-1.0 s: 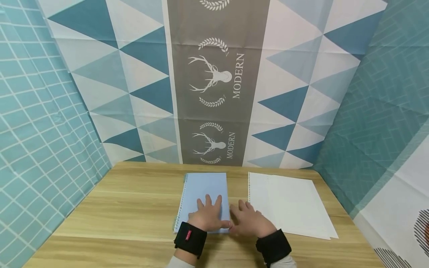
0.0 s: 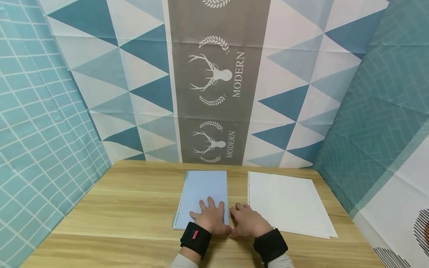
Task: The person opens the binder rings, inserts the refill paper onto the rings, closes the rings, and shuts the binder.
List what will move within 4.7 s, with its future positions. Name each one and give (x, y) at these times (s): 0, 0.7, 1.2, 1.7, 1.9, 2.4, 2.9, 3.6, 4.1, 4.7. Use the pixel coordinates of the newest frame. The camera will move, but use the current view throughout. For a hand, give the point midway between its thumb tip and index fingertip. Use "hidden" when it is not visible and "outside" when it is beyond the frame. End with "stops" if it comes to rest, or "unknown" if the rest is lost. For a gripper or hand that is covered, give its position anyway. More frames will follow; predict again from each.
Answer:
blue ring binder notebook: (204, 199) (204, 200) (205, 198) (188, 198) (186, 200) (190, 199) stops
left hand: (224, 219) (218, 211) (207, 195) (137, 189) (146, 189) (187, 206) (182, 209) stops
right hand: (225, 226) (222, 222) (221, 224) (221, 225) (220, 228) (226, 225) (225, 218) (183, 225) stops

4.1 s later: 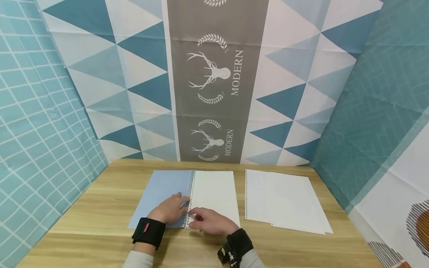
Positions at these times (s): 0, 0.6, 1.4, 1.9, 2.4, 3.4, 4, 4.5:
left hand: (184, 207) (183, 207) (181, 214) (182, 213) (181, 214) (184, 213) (180, 221) (180, 222)

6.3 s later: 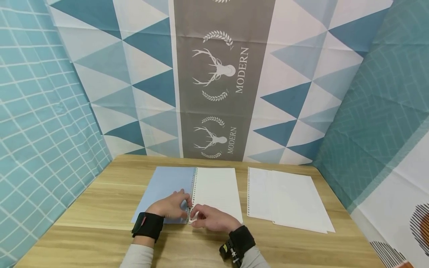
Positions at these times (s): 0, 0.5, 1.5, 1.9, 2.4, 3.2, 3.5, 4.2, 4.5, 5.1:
left hand: (183, 215) (183, 215) (181, 214) (181, 213) (182, 211) (192, 178) stops

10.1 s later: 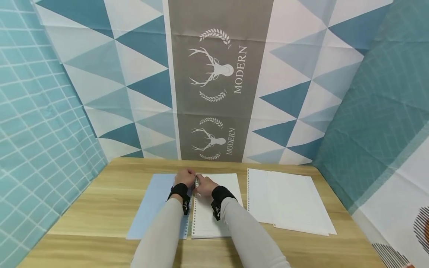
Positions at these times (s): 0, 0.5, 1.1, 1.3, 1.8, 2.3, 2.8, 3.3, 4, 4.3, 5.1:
left hand: (189, 176) (190, 175) (189, 177) (190, 177) (189, 177) (193, 195) (193, 201) (194, 213) (196, 212) (197, 210) (213, 221)
right hand: (190, 185) (189, 183) (189, 184) (190, 184) (189, 187) (191, 190) (191, 216) (198, 235) (212, 233) (218, 228) (218, 225)

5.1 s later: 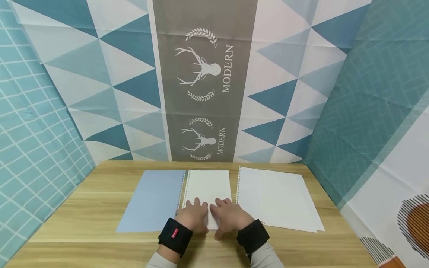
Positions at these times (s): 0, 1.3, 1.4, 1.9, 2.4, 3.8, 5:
white punched refill sheet: (286, 200) (286, 200) (286, 200) (286, 200) (285, 198) (284, 185) (269, 169)
left hand: (203, 223) (203, 212) (202, 212) (200, 213) (200, 212) (202, 210) (215, 169)
right hand: (208, 226) (266, 182) (283, 186) (306, 209) (312, 208) (303, 197) (289, 176)

